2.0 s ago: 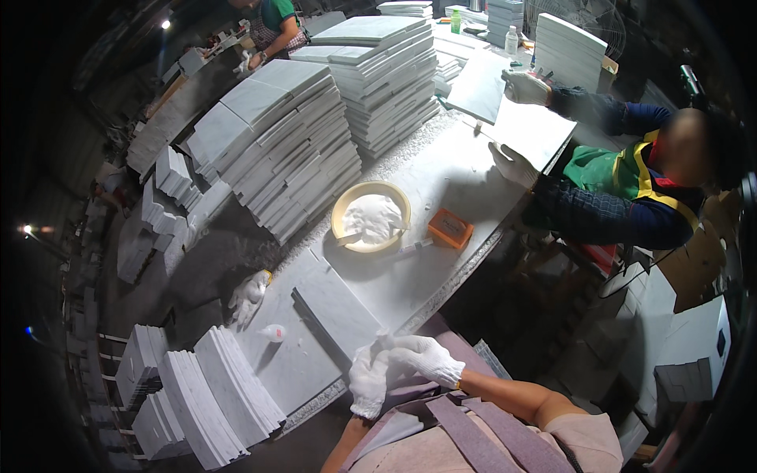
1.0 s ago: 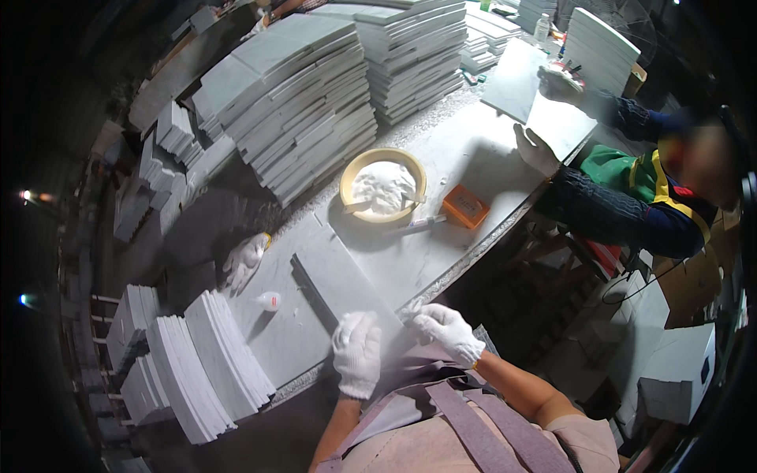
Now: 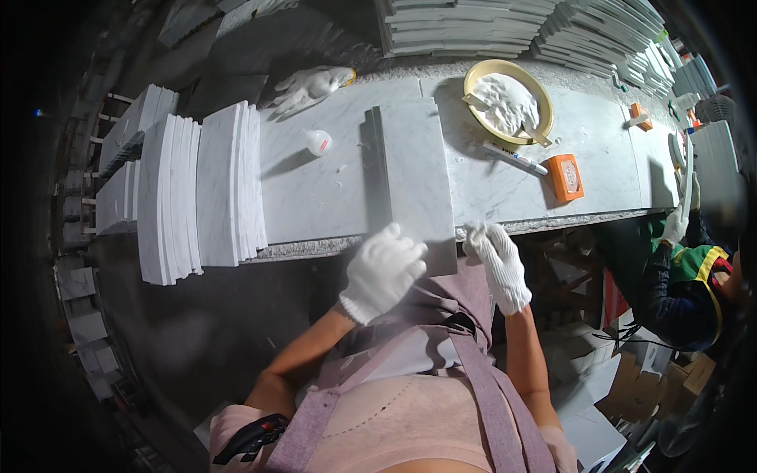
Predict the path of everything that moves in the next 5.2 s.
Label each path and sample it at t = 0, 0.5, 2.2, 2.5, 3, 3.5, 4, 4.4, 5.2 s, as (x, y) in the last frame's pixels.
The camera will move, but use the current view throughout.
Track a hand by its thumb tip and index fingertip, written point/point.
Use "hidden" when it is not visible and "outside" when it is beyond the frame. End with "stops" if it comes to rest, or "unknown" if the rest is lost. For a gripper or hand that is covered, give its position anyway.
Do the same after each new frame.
rectangular white marble tile: (418, 177) (418, 177) (418, 177) (418, 177) (416, 184) (410, 186) (405, 188) (410, 197) (491, 261)
small folded piece of sandpaper: (475, 234) (406, 163) (399, 126) (434, 207) (465, 249) (405, 288) (408, 286) (456, 266) (530, 278)
left hand: (420, 265)/(421, 246) (395, 208)/(395, 189) (400, 209)/(399, 190) (400, 206)/(400, 191) (404, 255)/(392, 230) (400, 234)/(371, 215) (397, 231)/(372, 221) (384, 230)/(389, 218) (470, 320)/(470, 296)
right hand: (474, 239)/(468, 238) (423, 173)/(425, 167) (417, 136)/(415, 130) (453, 224)/(447, 212) (473, 262)/(471, 250) (432, 287)/(424, 282) (427, 288)/(421, 277) (463, 279)/(452, 268) (502, 293)/(505, 260)

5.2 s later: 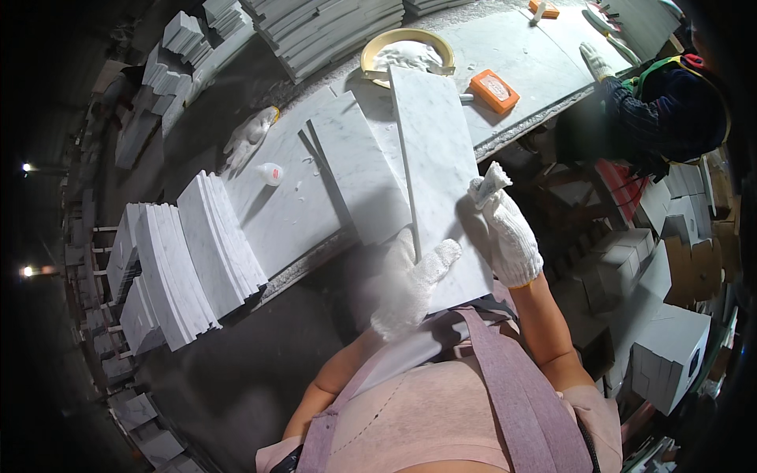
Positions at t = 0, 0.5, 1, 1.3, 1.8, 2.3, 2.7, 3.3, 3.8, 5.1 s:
rectangular white marble tile: (440, 183) (436, 186) (385, 199) (369, 195) (376, 192) (378, 189) (378, 187) (372, 186) (359, 192) (377, 190)
small folded piece of sandpaper: (492, 182) (483, 183) (420, 172) (387, 162) (366, 178) (360, 189) (355, 192) (339, 149) (337, 153) (350, 165)
left hand: (451, 247)/(443, 228) (447, 246)/(440, 227) (388, 252)/(381, 228) (368, 239)/(365, 226) (385, 239)/(365, 248) (386, 234)/(372, 241) (384, 234)/(374, 239) (376, 236)/(365, 244) (358, 257)/(338, 247) (388, 257)/(359, 235)
right hand: (468, 207)/(463, 182) (477, 211)/(462, 183) (430, 185)/(421, 180) (401, 168)/(399, 152) (378, 188)/(378, 179) (376, 198)/(370, 187) (368, 196)/(360, 185) (356, 161)/(349, 153) (348, 166)/(343, 158) (370, 171)/(361, 166)

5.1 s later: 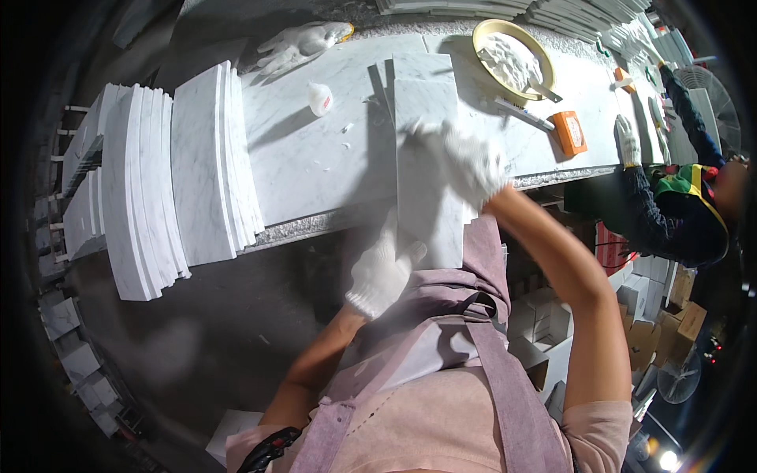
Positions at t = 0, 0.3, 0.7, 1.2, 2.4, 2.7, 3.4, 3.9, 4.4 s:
rectangular white marble tile: (428, 169) (428, 168) (429, 166) (428, 169) (426, 169) (430, 168) (434, 187) (430, 178) (429, 180)
small folded piece of sandpaper: (420, 132) (416, 135) (415, 103) (411, 134) (416, 205) (420, 164) hidden hidden hidden
left hand: (421, 245)/(389, 208) (421, 244)/(390, 208) (419, 244)/(388, 207) (416, 243)/(387, 210) (420, 230)/(397, 206) (423, 226)/(395, 203) (429, 207)/(405, 193) (431, 206)/(402, 191) (424, 207)/(397, 193)
right hand: (443, 150)/(430, 139) (432, 152)/(421, 137) (426, 125)/(419, 118) (428, 143)/(423, 140) (445, 211)/(429, 207) (441, 181)/(431, 166) (431, 131)/(424, 120) (399, 95)/(394, 84) (415, 103)/(408, 91)

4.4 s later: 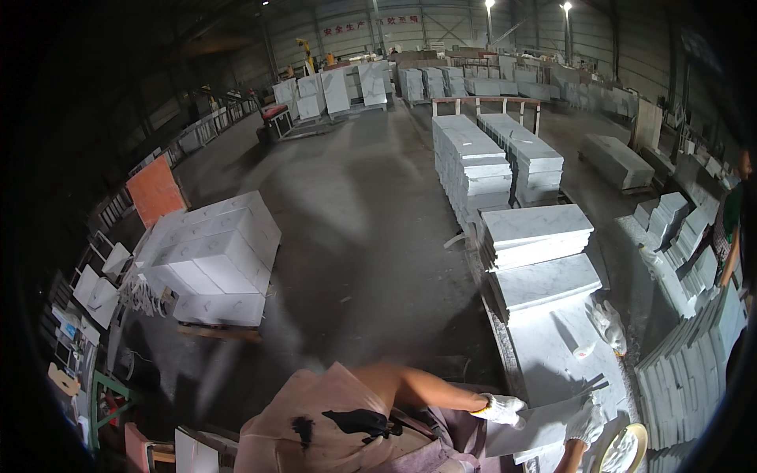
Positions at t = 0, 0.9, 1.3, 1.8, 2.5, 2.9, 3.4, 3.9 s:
small folded piece of sandpaper: hidden hidden (559, 404) (594, 406) (542, 416) (480, 433) (568, 415) (584, 401)
left hand: (520, 428)/(522, 412) (520, 431)/(522, 420) (508, 416)/(513, 417) (522, 395)/(519, 414) (503, 411)/(497, 415) (498, 390)/(492, 397) (505, 422)/(492, 427) (506, 424)/(491, 427)
right hand: (587, 403)/(593, 398) (582, 407)/(587, 401) (551, 422)/(558, 417) (584, 416)/(586, 411) (532, 434)/(538, 422) (476, 446)/(479, 437) (560, 427)/(565, 418) (575, 417)/(579, 410)

